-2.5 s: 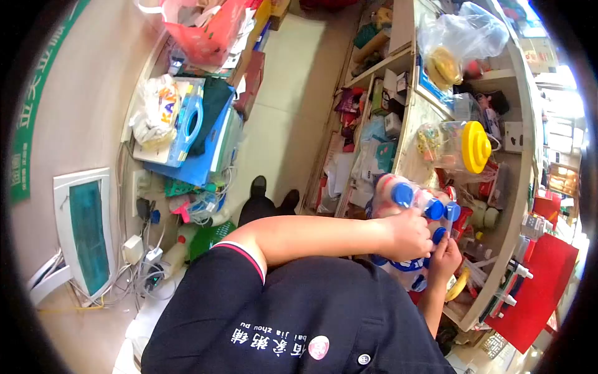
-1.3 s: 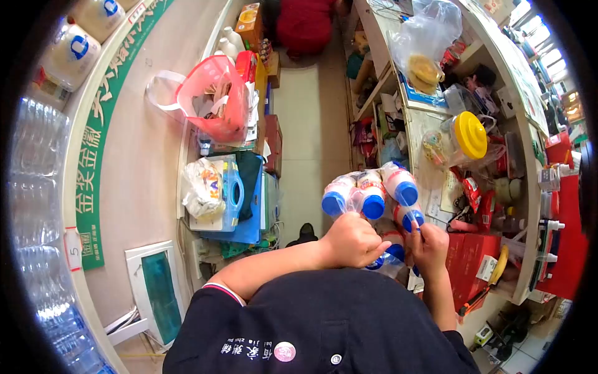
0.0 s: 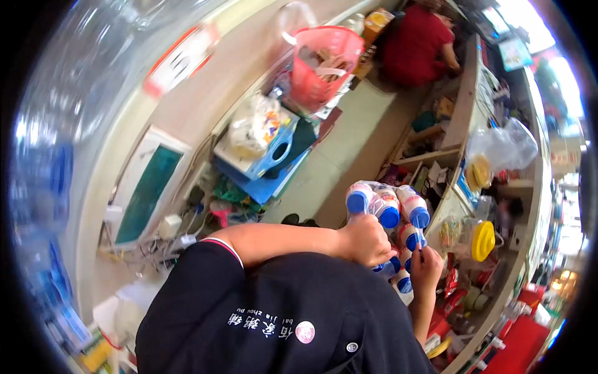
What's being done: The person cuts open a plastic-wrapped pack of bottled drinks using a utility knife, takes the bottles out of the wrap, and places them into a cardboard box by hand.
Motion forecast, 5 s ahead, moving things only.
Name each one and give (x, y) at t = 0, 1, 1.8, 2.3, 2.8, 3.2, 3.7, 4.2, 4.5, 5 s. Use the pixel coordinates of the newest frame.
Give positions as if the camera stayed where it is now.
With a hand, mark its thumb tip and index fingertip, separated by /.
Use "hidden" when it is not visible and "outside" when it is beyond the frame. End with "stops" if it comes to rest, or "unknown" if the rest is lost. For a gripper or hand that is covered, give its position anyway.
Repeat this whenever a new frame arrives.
plastic-wrapped pack of blue-capped drink bottles: (389, 229) (335, 279) (305, 292) (314, 269) (347, 216) (365, 201) (418, 223) (446, 289) (440, 308) (439, 315)
left hand: (393, 259)/(375, 255) (349, 308)/(333, 311) (296, 322)/(289, 317) (303, 308)/(298, 300) (342, 258)/(337, 251) (360, 240)/(350, 231) (392, 242)/(396, 231) (417, 309)/(425, 305) (415, 316)/(424, 313) (442, 292)/(446, 298)
right hand: (418, 249)/(423, 262) (371, 278)/(379, 282) (320, 293)/(323, 292) (336, 276)/(340, 277) (370, 225)/(372, 227) (383, 211)/(384, 214) (431, 227)/(431, 233) (448, 312)/(445, 319) (442, 320)/(438, 325) (432, 306)/(429, 307)

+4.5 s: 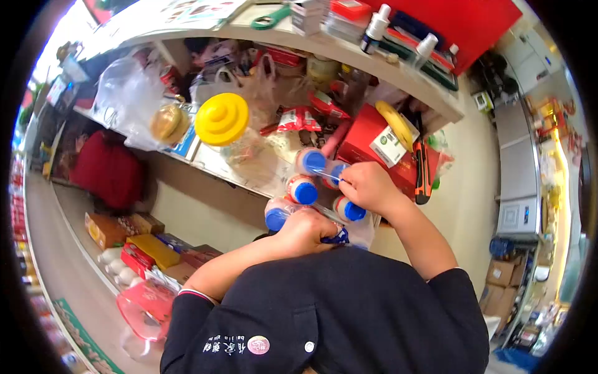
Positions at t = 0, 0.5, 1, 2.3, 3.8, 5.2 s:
plastic-wrapped pack of blue-capped drink bottles: (320, 199) (334, 187) (332, 185) (335, 185) (325, 185) (327, 185)
left hand: (329, 245)/(323, 236) (293, 216)/(301, 207) (292, 216)/(295, 210) (310, 195)/(319, 173) (307, 172)/(307, 143) (291, 175)/(297, 161)
right hand: (341, 183)/(350, 183) (319, 205)/(323, 202) (305, 211)/(309, 210) (373, 89)/(381, 92) (343, 193)/(355, 168) (362, 182)/(367, 173)

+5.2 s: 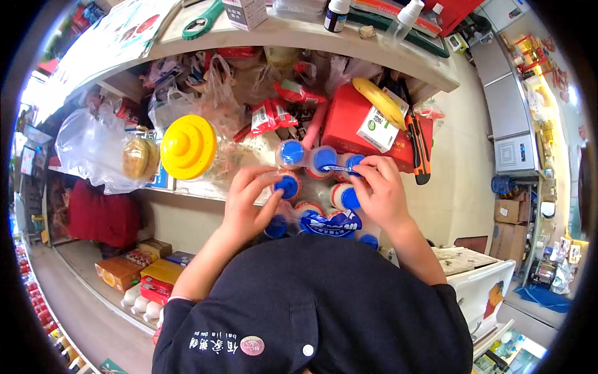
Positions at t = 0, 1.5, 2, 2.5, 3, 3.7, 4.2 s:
plastic-wrapped pack of blue-capped drink bottles: (320, 194) (327, 198) (359, 240) (408, 273) (466, 245) (498, 198) (500, 146)
left hand: (278, 194)/(280, 178) (349, 235)/(326, 227) (324, 289)/(328, 280) (385, 305)/(388, 299) (455, 275)/(454, 271) (499, 219)/(494, 219) (509, 167)/(506, 167)
right hand: (356, 178)/(359, 169) (331, 181)/(339, 182) (355, 246)/(360, 245) (417, 273)/(422, 277) (473, 258)/(475, 262) (507, 213)/(511, 218) (511, 154)/(514, 156)

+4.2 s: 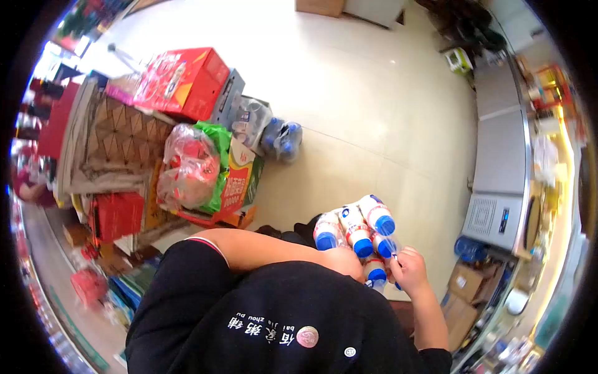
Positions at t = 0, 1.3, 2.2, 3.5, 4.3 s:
plastic-wrapped pack of blue-capped drink bottles: (360, 238) (368, 218) (375, 308) (290, 246) (279, 239)
drink bottle with blue cap: hidden hidden hidden (311, 244) (298, 247)
drink bottle with blue cap: hidden hidden hidden (302, 235) (290, 232)
left hand: (348, 288)/(346, 283) (434, 233)/(426, 230) (446, 306)/(439, 297) (302, 253)/(302, 257) (275, 257)/(266, 259)
right hand: (391, 261)/(398, 267) (397, 173)/(410, 165) (406, 250)/(419, 237) (288, 230)/(291, 225) (271, 225)/(268, 223)

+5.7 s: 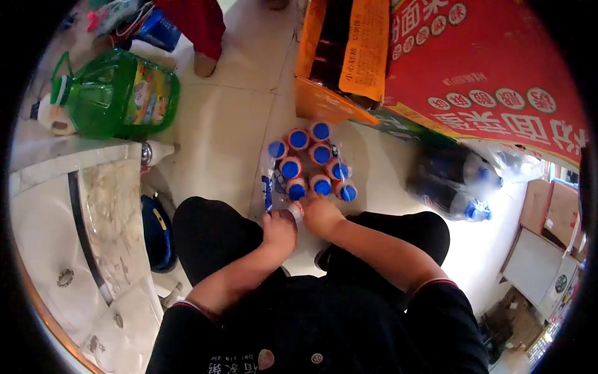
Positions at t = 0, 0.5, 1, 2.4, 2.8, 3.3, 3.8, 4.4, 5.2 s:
plastic-wrapped pack of blue-capped drink bottles: (306, 170) (306, 167) (308, 167) (300, 182) stops
drink bottle with blue cap: (292, 213) (298, 210) (305, 208) (347, 227) (341, 43) (311, 88) (315, 86) hidden hidden
drink bottle with blue cap: (320, 185) (320, 185) (320, 185) (320, 185) (320, 185) (320, 185) (321, 182) outside hidden
left hand: (290, 231)/(287, 216) (284, 218)/(282, 211) (301, 222)/(303, 209) (313, 133)/(311, 118) (304, 99)/(305, 94) (292, 109)/(293, 101) (298, 107)/(302, 96) (303, 99)/(307, 89) (303, 96)/(304, 89)
right hand: (308, 217)/(304, 201) (307, 217)/(303, 208) (309, 208)/(310, 206) (362, 246)/(376, 224) (340, 48)/(366, 32) (314, 88)/(313, 68) (316, 191)/(317, 175) (316, 9)/outside (319, 178)/(314, 160)

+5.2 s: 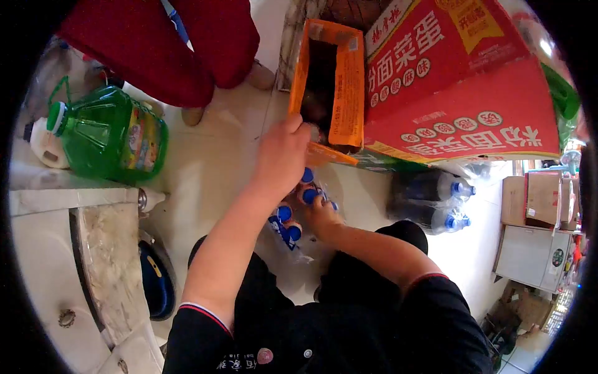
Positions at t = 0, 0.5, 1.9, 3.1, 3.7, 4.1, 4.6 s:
drink bottle with blue cap: (325, 223) (306, 209) hidden hidden hidden hidden hidden
drink bottle with blue cap: (284, 212) (284, 212) (281, 209) (326, 98) (316, 110) hidden hidden
drink bottle with blue cap: hidden hidden hidden hidden (325, 225) (386, 215) (326, 74)
drink bottle with blue cap: (293, 231) (293, 231) (293, 231) (293, 231) (293, 228) (284, 203) (251, 112)
left hand: (300, 145)/(301, 139) (297, 148)/(300, 138) (291, 217)/(290, 205) (338, 114)/(334, 97) (305, 229)/(304, 220) (291, 222)/(281, 206) (251, 164)/(219, 150)
right hand: (310, 217)/(303, 202) (308, 221)/(308, 200) (317, 220)/(315, 211) (327, 234)/(323, 223) (322, 226)/(323, 223) (383, 222)/(388, 192) (305, 132)/(321, 126)

